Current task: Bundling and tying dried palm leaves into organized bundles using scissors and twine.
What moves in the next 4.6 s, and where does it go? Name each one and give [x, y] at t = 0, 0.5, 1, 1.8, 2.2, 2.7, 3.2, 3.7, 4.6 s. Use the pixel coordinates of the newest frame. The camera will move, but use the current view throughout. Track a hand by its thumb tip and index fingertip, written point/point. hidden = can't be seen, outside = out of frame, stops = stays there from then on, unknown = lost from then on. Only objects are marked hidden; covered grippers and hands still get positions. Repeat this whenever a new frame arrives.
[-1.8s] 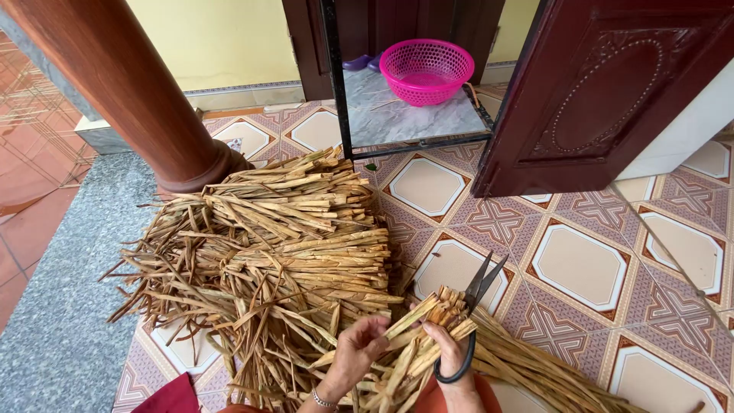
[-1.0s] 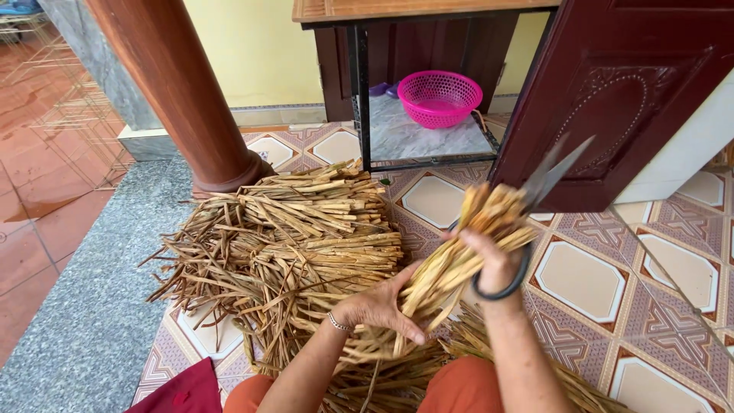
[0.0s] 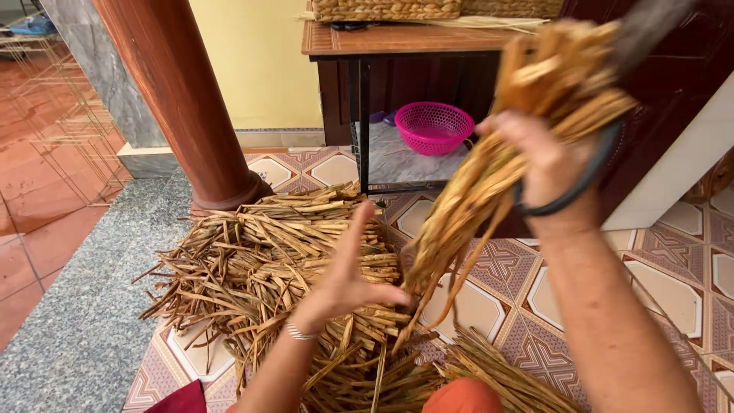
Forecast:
black-handled scissors: [602, 109] [478, 126] [485, 235] [403, 370] [417, 362] [431, 360] [415, 327] [411, 344] [418, 350]
long bundle of dried palm leaves: [487, 184] [410, 231] [285, 185] [233, 178] [234, 182] [237, 175] [261, 155] [264, 146] [272, 138]
left hand: [408, 308]/[366, 200] [429, 271]/[427, 263] [326, 193]/[321, 186] [258, 158]/[251, 153] [262, 163]/[255, 159] [267, 161]/[258, 159] [307, 146]/[298, 144] [312, 139]/[301, 141] [312, 127]/[297, 125]
right hand: [515, 123]/[513, 99] [408, 156]/[416, 130] [503, 232]/[463, 230] [418, 373]/[389, 370] [431, 363]/[401, 359] [436, 368]/[410, 361] [403, 343]/[420, 319] [402, 363]/[417, 360] [402, 362]/[421, 348]

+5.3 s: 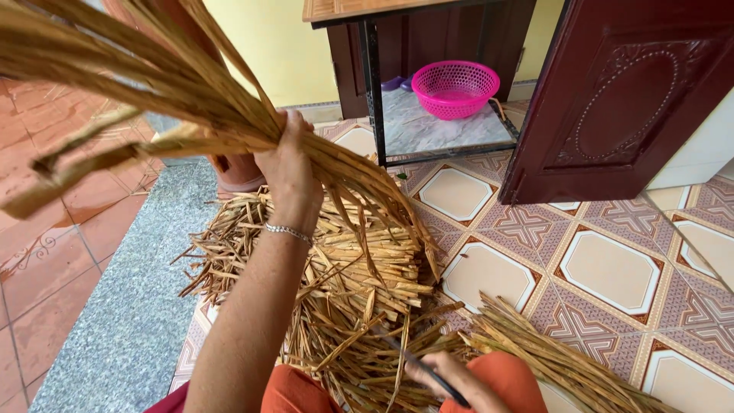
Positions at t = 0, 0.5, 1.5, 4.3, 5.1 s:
black-handled scissors: [419, 363] [462, 295] [634, 408] hidden [529, 317]
long bundle of dried palm leaves: [264, 132] [382, 218] [588, 394] [598, 386] [598, 386]
large loose bunch of dried palm leaves: [361, 350] [361, 350] [361, 350] [347, 321] [328, 295]
left hand: [299, 114]/[292, 115] [412, 199]/[414, 203] [577, 345]/[575, 357] [315, 289]/[317, 292] [281, 241]/[266, 253]
right hand: [395, 341]/[406, 339] [478, 296]/[430, 269] [629, 386]/[631, 390] unknown

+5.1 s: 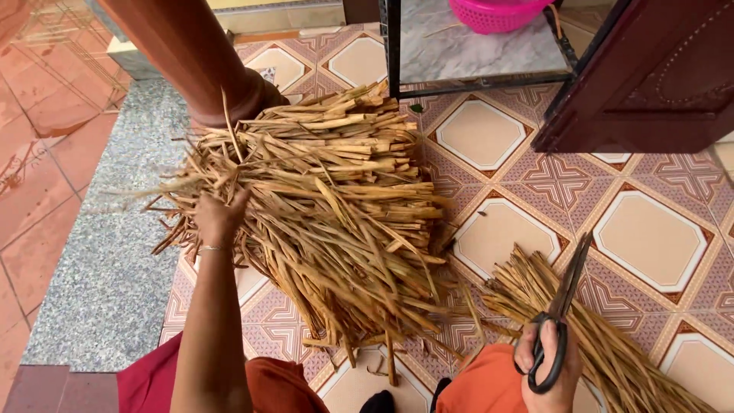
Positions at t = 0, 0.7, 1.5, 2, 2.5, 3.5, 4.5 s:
black-handled scissors: [556, 315] [524, 318] [522, 324] [535, 319] [530, 321] [492, 333] [541, 355]
small handful of dried palm leaves: hidden [386, 330] [417, 333] [432, 359] [447, 360] [439, 361] [494, 392]
left hand: [246, 189]/[230, 202] [382, 334]/[393, 304] [403, 346]/[409, 342] [415, 365]/[419, 353] [422, 369]/[427, 343] [434, 351]/[434, 345] [463, 352]/[466, 328]
right hand: [553, 323]/[543, 312] [519, 315]/[504, 305] [498, 334]/[489, 310] [490, 336]/[497, 320] [476, 335]/[489, 317] [456, 349]/[469, 318] [507, 367]/[509, 348]

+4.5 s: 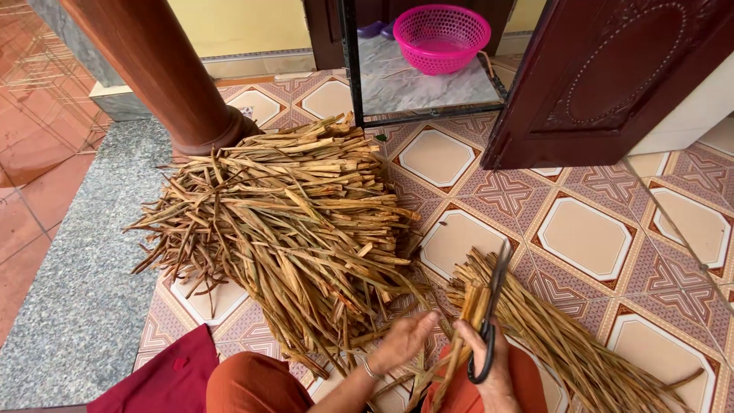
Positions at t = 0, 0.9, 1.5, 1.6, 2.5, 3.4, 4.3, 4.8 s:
black-handled scissors: [490, 312] [491, 308] [481, 296] [478, 295] [486, 304] [458, 302] [441, 298] [438, 299]
small handful of dried palm leaves: [456, 350] [449, 337] [425, 321] [425, 325] [433, 333] [419, 334] [404, 328] [407, 329]
left hand: [427, 316]/[431, 303] [373, 264]/[369, 260] [390, 339]/[392, 329] [393, 342]/[397, 332] [353, 329]/[368, 325] [414, 386]/[410, 389] [396, 309]/[402, 305] [415, 317]/[402, 304]
right hand: [464, 325]/[466, 313] [470, 299]/[464, 303] [450, 299]/[446, 292] [444, 302]/[443, 296] [448, 304]/[453, 291] [438, 304]/[423, 301] [426, 309]/[420, 301] unknown

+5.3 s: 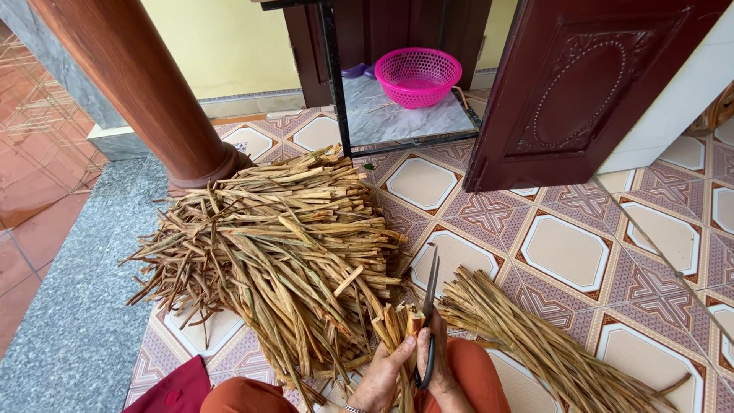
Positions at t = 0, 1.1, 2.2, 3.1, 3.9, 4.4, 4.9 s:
black-handled scissors: [428, 315] [400, 345] [419, 317] hidden [422, 326] [441, 319] [431, 317]
small handful of dried palm leaves: [400, 350] [371, 342] [385, 348] [368, 342] [349, 342] [325, 326] [335, 308]
left hand: [410, 336]/[416, 331] [378, 305]/[382, 304] [403, 336]/[392, 316] [378, 318]/[372, 309] [350, 306]/[349, 299] [330, 298]/[335, 288] [348, 295]/[349, 281]
right hand: [419, 408]/[413, 391] [406, 401]/[403, 371] [392, 326]/[412, 296] unknown

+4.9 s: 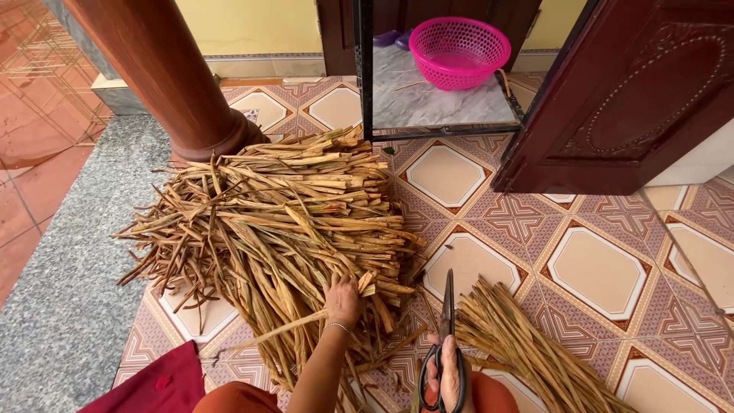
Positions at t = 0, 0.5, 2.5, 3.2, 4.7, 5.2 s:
black-handled scissors: [446, 342] [428, 348] [471, 341] [471, 337] [495, 329] [498, 331]
small handful of dried palm leaves: [338, 310] [379, 340] [372, 361] [381, 362] [315, 320] [330, 302]
left hand: [354, 297]/[357, 281] [398, 312]/[396, 306] [399, 352]/[400, 336] [402, 365]/[398, 348] [361, 311]/[362, 307] [389, 308]/[395, 296]
right hand: [451, 338]/[430, 343] [436, 348]/[423, 342] [442, 343]/[456, 326] [436, 346]/[453, 319] [467, 329]/[480, 311] [472, 330]/[483, 320]

